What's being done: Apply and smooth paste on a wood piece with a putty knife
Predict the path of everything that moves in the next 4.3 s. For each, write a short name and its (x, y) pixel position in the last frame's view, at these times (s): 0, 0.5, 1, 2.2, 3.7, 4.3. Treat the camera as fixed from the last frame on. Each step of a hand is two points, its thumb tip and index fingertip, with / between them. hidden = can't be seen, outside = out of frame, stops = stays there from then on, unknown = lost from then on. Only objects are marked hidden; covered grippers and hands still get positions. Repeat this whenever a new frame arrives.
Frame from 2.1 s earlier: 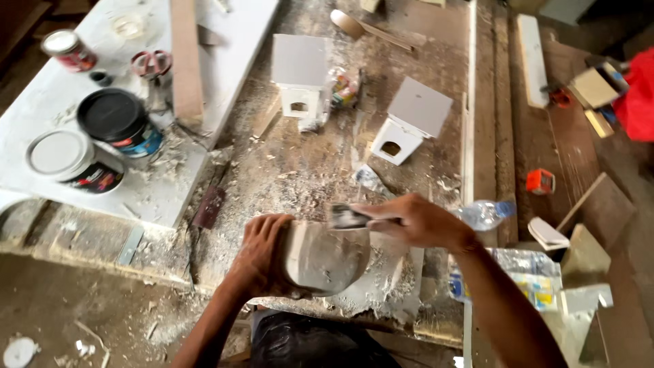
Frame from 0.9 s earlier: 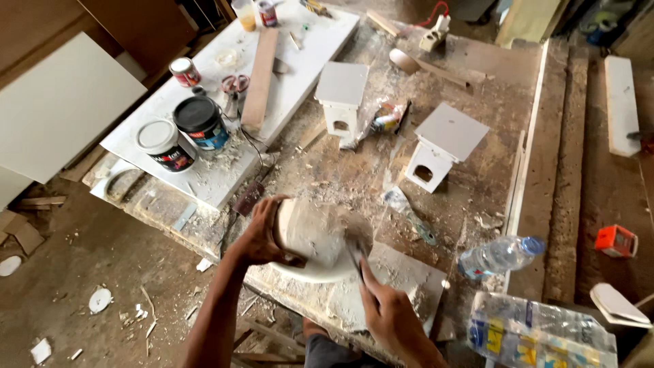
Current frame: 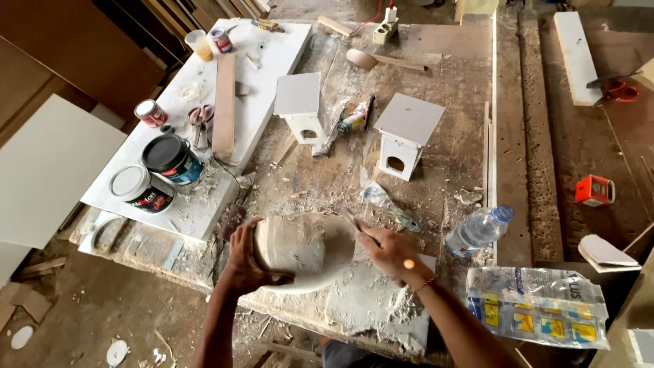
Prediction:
oval wood piece coated with paste: (302, 251) (301, 248) (301, 244) (301, 267) (311, 280) (316, 280)
putty knife with dark handle: (366, 233) (373, 238) (383, 240) (366, 239) (350, 285) (364, 319)
left hand: (288, 281)/(261, 221) (289, 275)/(257, 220) (290, 277)/(258, 220) (300, 306)/(257, 257) (330, 330)/(277, 291) (338, 328)/(290, 289)
right hand: (359, 234)/(358, 219) (369, 241)/(364, 224) (383, 247)/(375, 240) (362, 242)/(359, 225) (377, 296)/(334, 287) (392, 328)/(357, 316)

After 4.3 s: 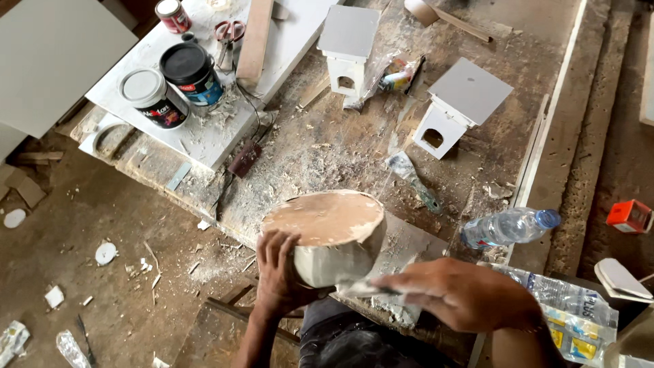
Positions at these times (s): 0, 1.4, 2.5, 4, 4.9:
oval wood piece coated with paste: (325, 237) (328, 219) (336, 204) (309, 196) (306, 203)
putty knife with dark handle: (376, 289) (367, 208) (356, 228) (368, 251) (395, 212)
left hand: (336, 288)/(297, 240) (344, 258)/(289, 213) (357, 224)/(293, 199) (316, 227)/(260, 193) (292, 237)/(257, 181)
right hand: (403, 304)/(369, 284) (366, 227)/(367, 195) (357, 251)/(353, 216) (371, 268)/(367, 245) (389, 213)/(387, 198)

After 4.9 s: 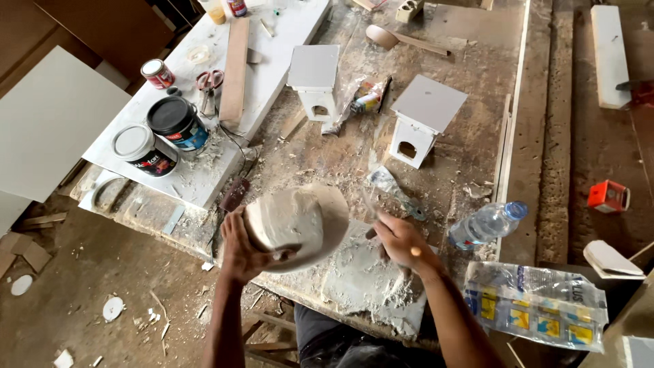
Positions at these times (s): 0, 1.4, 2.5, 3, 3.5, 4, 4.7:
oval wood piece coated with paste: (297, 226) (296, 233) (307, 227) (307, 222) (307, 229) (319, 230) (326, 228)
putty knife with dark handle: (380, 222) (369, 239) (354, 268) (366, 256) (322, 223) (348, 225) (355, 222)
left hand: (288, 260)/(248, 211) (306, 265)/(252, 229) (267, 230)/(263, 224) (297, 235)/(264, 221) (274, 234)/(276, 223) (289, 235)/(287, 225) (300, 226)/(299, 215)
right hand: (374, 224)/(372, 210) (374, 229)/(356, 231) (352, 273)/(342, 282) (365, 259)/(353, 271) (322, 246)/(321, 211) (362, 248)/(351, 213) (370, 235)/(354, 224)

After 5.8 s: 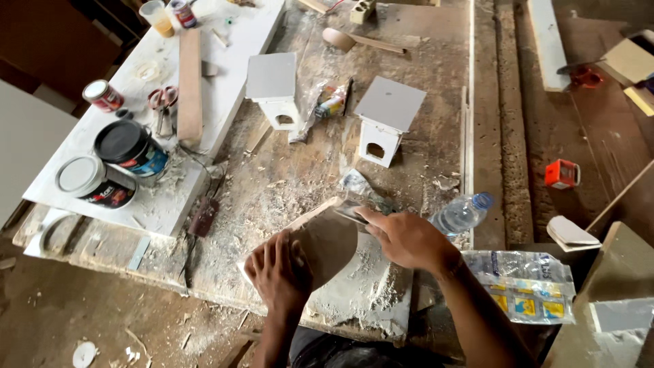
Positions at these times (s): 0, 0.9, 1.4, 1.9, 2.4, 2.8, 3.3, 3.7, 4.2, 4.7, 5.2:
oval wood piece coated with paste: (320, 243) (304, 246) (294, 257) (297, 252) (293, 256) (286, 251) (281, 252) (271, 250) (273, 250) stops
putty knife with dark handle: (360, 216) (339, 226) (349, 225) (322, 242) (367, 257) (382, 246) (394, 257) (388, 255) (383, 254) (380, 257) (358, 260)
left hand: (296, 246)/(288, 233) (271, 254)/(264, 241) (256, 267)/(255, 257) (289, 269)/(279, 257) (263, 272)/(257, 258) (245, 257)/(245, 245) (233, 247)/(241, 240) (222, 252)/(231, 239) (224, 252)/(233, 239) (228, 254)/(236, 238) (224, 256)/(234, 245)
right hand: (373, 230)/(360, 206) (346, 249)/(342, 216) (360, 238)/(342, 212) (320, 256)/(312, 236) (370, 247)/(347, 241) (387, 259)/(386, 242) (393, 250)/(406, 267) (386, 247)/(400, 256) (378, 248)/(398, 254) (376, 249)/(396, 256) (354, 261)/(369, 267)

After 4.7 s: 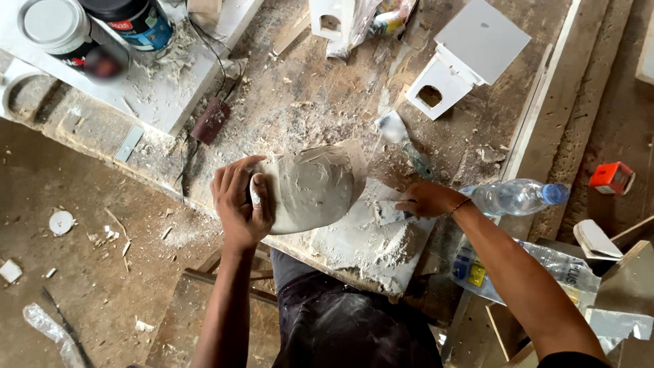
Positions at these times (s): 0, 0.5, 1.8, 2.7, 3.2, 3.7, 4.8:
oval wood piece coated with paste: (311, 187) (311, 187) (301, 197) (313, 207) (322, 208) (332, 199) (322, 205)
putty knife with dark handle: (399, 212) (374, 208) (354, 181) (366, 191) (399, 218) (385, 196) (377, 180)
left hand: (256, 177)/(266, 160) (250, 178)/(261, 167) (250, 188)/(257, 175) (275, 218)/(275, 201) (296, 220)/(292, 206) (315, 212)/(310, 195) (274, 200)/(282, 183)
right hand: (397, 203)/(415, 215) (370, 209)/(384, 219) (361, 215)/(353, 176) (372, 216)/(365, 186) (409, 221)/(385, 224) (388, 224)/(393, 192) (414, 181)/(366, 176)

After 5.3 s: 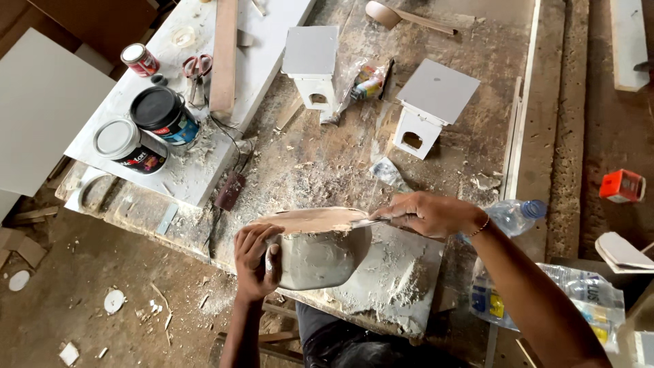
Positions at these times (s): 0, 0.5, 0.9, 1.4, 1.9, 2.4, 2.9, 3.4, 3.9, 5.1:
oval wood piece coated with paste: (316, 246) (316, 247) (317, 237) (325, 235) (320, 241) (313, 244) (313, 244) (315, 242) (321, 236) (309, 243)
putty knife with dark handle: (378, 219) (357, 234) (367, 255) (333, 273) (378, 226) (360, 220) (376, 216) (373, 219) (352, 242) (363, 203)
left hand: (275, 247)/(283, 230) (286, 260)/(285, 247) (277, 253)/(277, 238) (293, 259)/(290, 245) (291, 260)/(288, 244) (278, 267)/(277, 251) (276, 269)/(276, 253) (280, 265)/(281, 249) (293, 258)/(288, 242) (264, 261)/(271, 246)
right hand: (392, 220)/(371, 214) (362, 259)/(360, 228) (374, 284)/(374, 248) (343, 297)/(332, 262) (382, 244)/(379, 248) (368, 241)/(360, 220) (381, 239)/(376, 211) (385, 237)/(377, 219) (360, 266)/(363, 280) (376, 219)/(362, 198)

